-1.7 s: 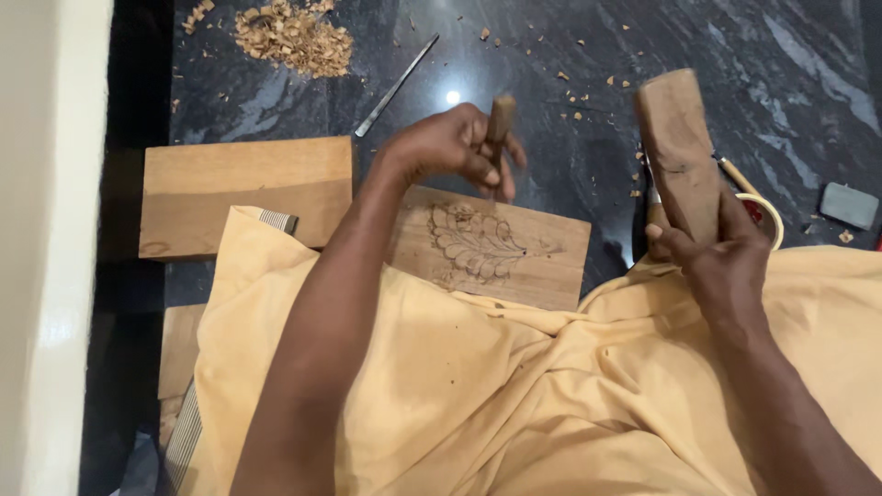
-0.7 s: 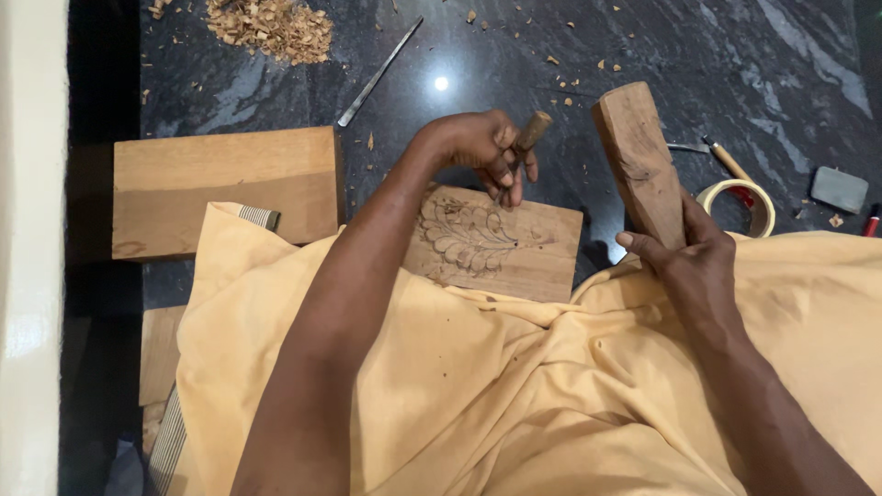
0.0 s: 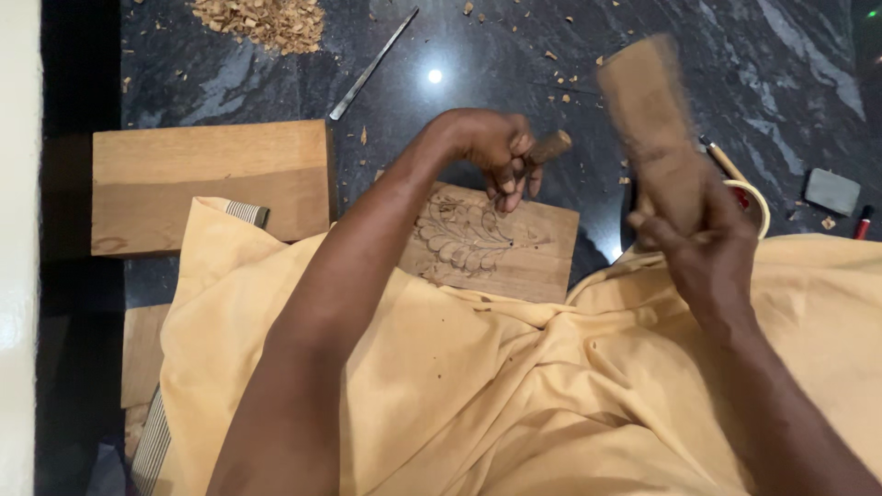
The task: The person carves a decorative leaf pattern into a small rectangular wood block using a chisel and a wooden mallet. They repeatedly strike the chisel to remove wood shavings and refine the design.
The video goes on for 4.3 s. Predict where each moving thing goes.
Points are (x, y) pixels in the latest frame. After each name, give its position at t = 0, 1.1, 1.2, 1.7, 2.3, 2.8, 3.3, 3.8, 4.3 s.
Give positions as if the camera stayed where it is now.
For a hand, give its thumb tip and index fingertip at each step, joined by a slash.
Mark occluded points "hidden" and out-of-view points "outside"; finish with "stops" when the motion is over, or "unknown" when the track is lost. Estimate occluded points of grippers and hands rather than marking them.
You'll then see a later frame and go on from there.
small wooden-handled carving chisel: (531, 161) (513, 166) (483, 124) (509, 122) (389, 144) (386, 176) (428, 183) (423, 181) (434, 181)
wooden mallet: (659, 138) (647, 172) (650, 170) (599, 190) (573, 163) (573, 145) stops
wood block with carved leaf pattern: (480, 241) (480, 241) (480, 241) (480, 241) (474, 243) (468, 238) (460, 231) stops
left hand: (514, 187)/(529, 189) (486, 188)/(509, 195) (472, 153)/(469, 149) (508, 153)/(523, 142) (423, 155)/(424, 134) (411, 175)/(404, 172) (453, 185)/(449, 182) (446, 181)/(442, 176) (455, 186)/(461, 178)
right hand: (641, 224)/(681, 169) (621, 242)/(669, 181) (626, 239)/(672, 181) (597, 256)/(626, 199) (549, 225)/(569, 218) (542, 200)/(563, 189) stops

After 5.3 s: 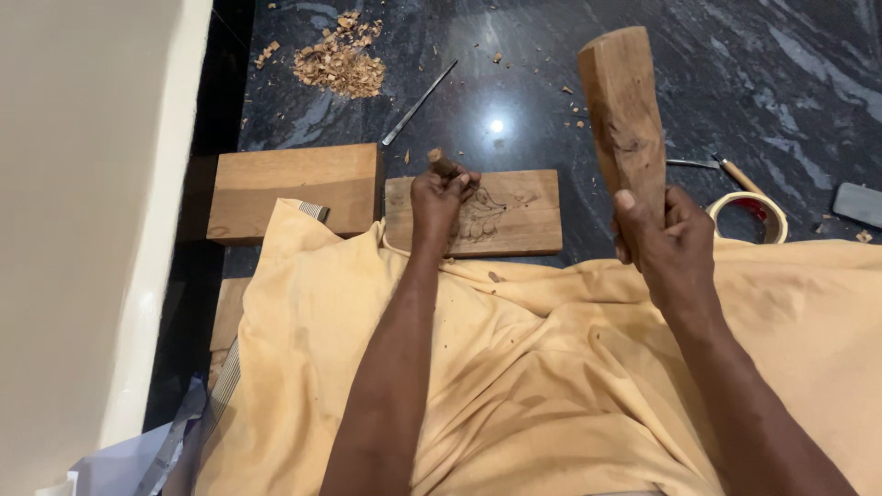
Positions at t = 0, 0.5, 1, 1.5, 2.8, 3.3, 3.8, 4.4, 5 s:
small wooden-handled carving chisel: (448, 169) (489, 184) (500, 187) (434, 171) (463, 176) (473, 179) (411, 181) (442, 180) (457, 179)
wooden mallet: (628, 138) (609, 125) (602, 160) (553, 207) (552, 180) (555, 157) (568, 181) (565, 198) (562, 196)
left hand: (466, 174)/(467, 171) (483, 187)/(488, 181) (484, 189)/(503, 173) (453, 177)/(450, 170) (479, 178)/(481, 175) (482, 175)/(486, 179) (439, 175)/(433, 172) (467, 180)/(464, 174) (472, 181)/(475, 172)
right hand: (622, 193)/(625, 205) (577, 213)/(635, 165) (591, 215)/(622, 200) (551, 241)/(572, 234) (552, 233)/(575, 232) (563, 227)/(602, 193) (568, 237)/(599, 233) (563, 232)/(582, 233) (561, 233)/(581, 237)

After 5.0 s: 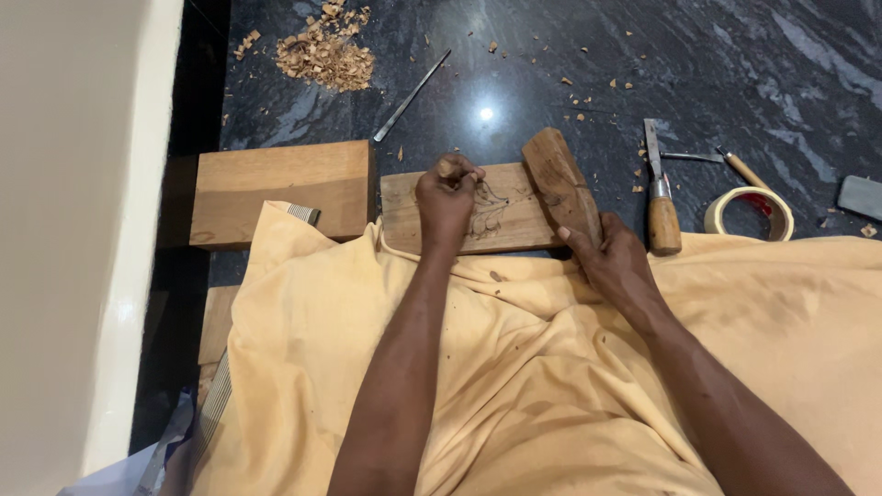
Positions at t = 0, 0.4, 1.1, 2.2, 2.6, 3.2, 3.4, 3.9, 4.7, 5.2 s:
small wooden-handled carving chisel: (455, 175) (479, 183) (446, 172) (440, 175) (446, 169) (449, 169) (449, 168) (462, 166) (440, 156) (460, 152)
wooden mallet: (564, 192) (526, 174) (578, 183) (610, 159) (602, 157) (599, 155) (598, 157) (610, 95) (595, 212) (595, 214)
left hand: (471, 177)/(474, 167) (486, 181)/(487, 173) (470, 173)/(465, 164) (462, 172)/(453, 165) (469, 171)/(466, 161) (471, 171)/(468, 160) (472, 173)/(471, 162) (478, 175)/(484, 165) (456, 161)/(453, 157) (479, 166)/(480, 160)
right hand: (563, 230)/(584, 233) (551, 232)/(586, 183) (581, 229)/(597, 230) (604, 214)/(623, 203) (598, 212)/(616, 194) (596, 211)/(616, 193) (595, 212)/(614, 194) (601, 186)/(651, 141) (599, 229)/(589, 244) (596, 228)/(590, 247)

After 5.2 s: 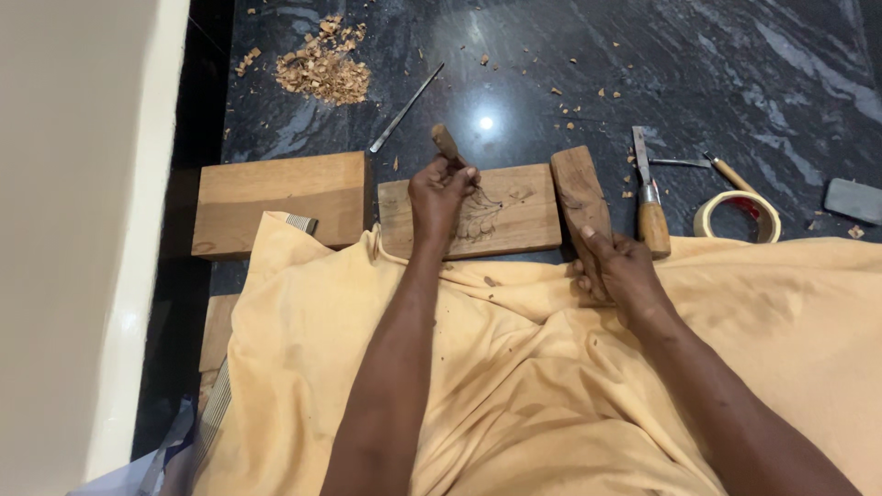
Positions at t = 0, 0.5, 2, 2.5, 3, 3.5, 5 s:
small wooden-handled carving chisel: (452, 156) (457, 153) (482, 162) (459, 154) (467, 156) (456, 155) (481, 165)
wooden mallet: (584, 214) (599, 195) (521, 112) (643, 74) (602, 63) (679, 68) (522, 92)
right hand: (586, 227)/(580, 246) (595, 216)/(591, 232) (581, 161)/(595, 119) (610, 144)/(646, 98) (604, 135)/(629, 95) (634, 128)/(669, 87) (588, 144)/(596, 101)

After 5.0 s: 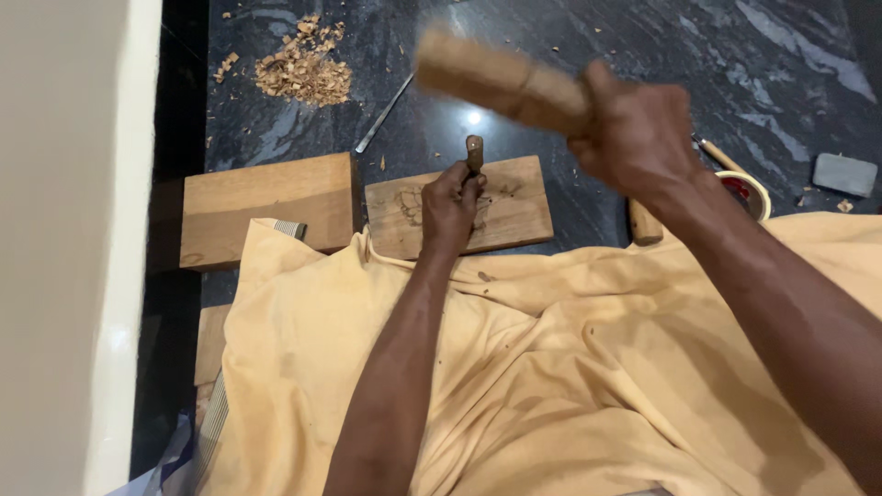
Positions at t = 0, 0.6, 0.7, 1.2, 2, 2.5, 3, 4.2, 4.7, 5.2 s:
small wooden-handled carving chisel: (474, 163) (461, 157) (469, 158) (448, 159) (446, 167) (458, 163) (449, 166) (451, 166) (475, 168) (455, 167)
wooden mallet: (513, 87) (653, 39) (631, 42) (611, 65) (612, 65) (637, 70) (565, 69) (595, 71) (582, 63) (601, 98)
left hand: (474, 174)/(476, 172) (472, 172)/(475, 172) (476, 175)/(477, 173) (464, 169)/(467, 166) (469, 174)/(471, 174) (474, 174)/(478, 173) (471, 172)/(476, 171) (471, 175)/(475, 174) (492, 180)/(493, 179) (476, 174)/(476, 171)
right hand: (581, 137)/(588, 93) (600, 85)/(645, 37) (573, 92)/(604, 43) (602, 145)/(632, 96) (604, 148)/(634, 102) (611, 141)/(647, 86) (584, 153)/(611, 101) (614, 155)/(652, 113) (590, 136)/(628, 95) (624, 184)/(664, 143)

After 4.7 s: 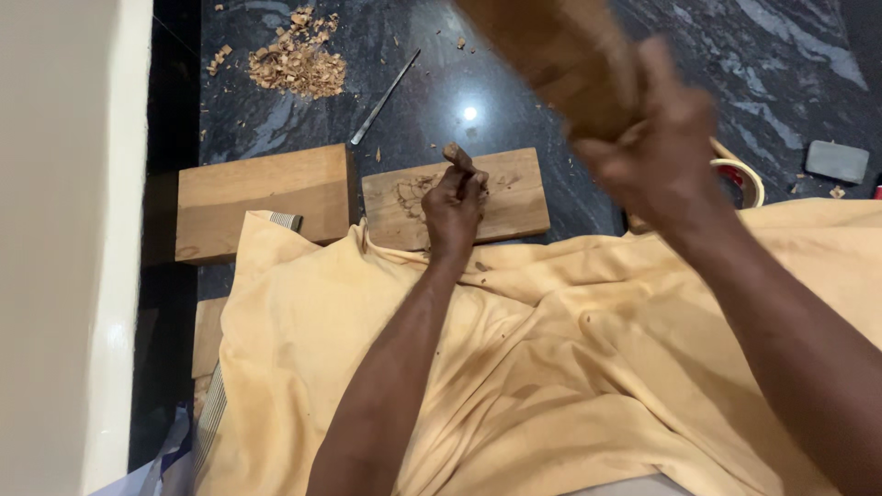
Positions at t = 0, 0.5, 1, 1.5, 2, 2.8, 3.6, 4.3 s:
small wooden-handled carving chisel: (463, 165) (443, 165) (470, 164) (474, 166) (401, 162) (345, 157) (436, 175) (451, 170)
wooden mallet: (565, 58) (586, 93) (611, 63) (550, 133) (564, 176) (548, 167) (566, 177) (573, 185)
left hand: (480, 178)/(482, 177) (465, 172)/(465, 168) (484, 176)/(486, 164) (477, 169)/(478, 172) (419, 161)/(419, 160) (367, 161)/(354, 152) (458, 184)/(460, 178) (472, 181)/(475, 174)
right hand: (575, 130)/(612, 89) (611, 179)/(649, 137) (598, 134)/(647, 104) (591, 196)/(611, 151) (552, 224)/(574, 220) (502, 192)/(534, 136) (566, 231)/(596, 198) (574, 219)/(578, 212)

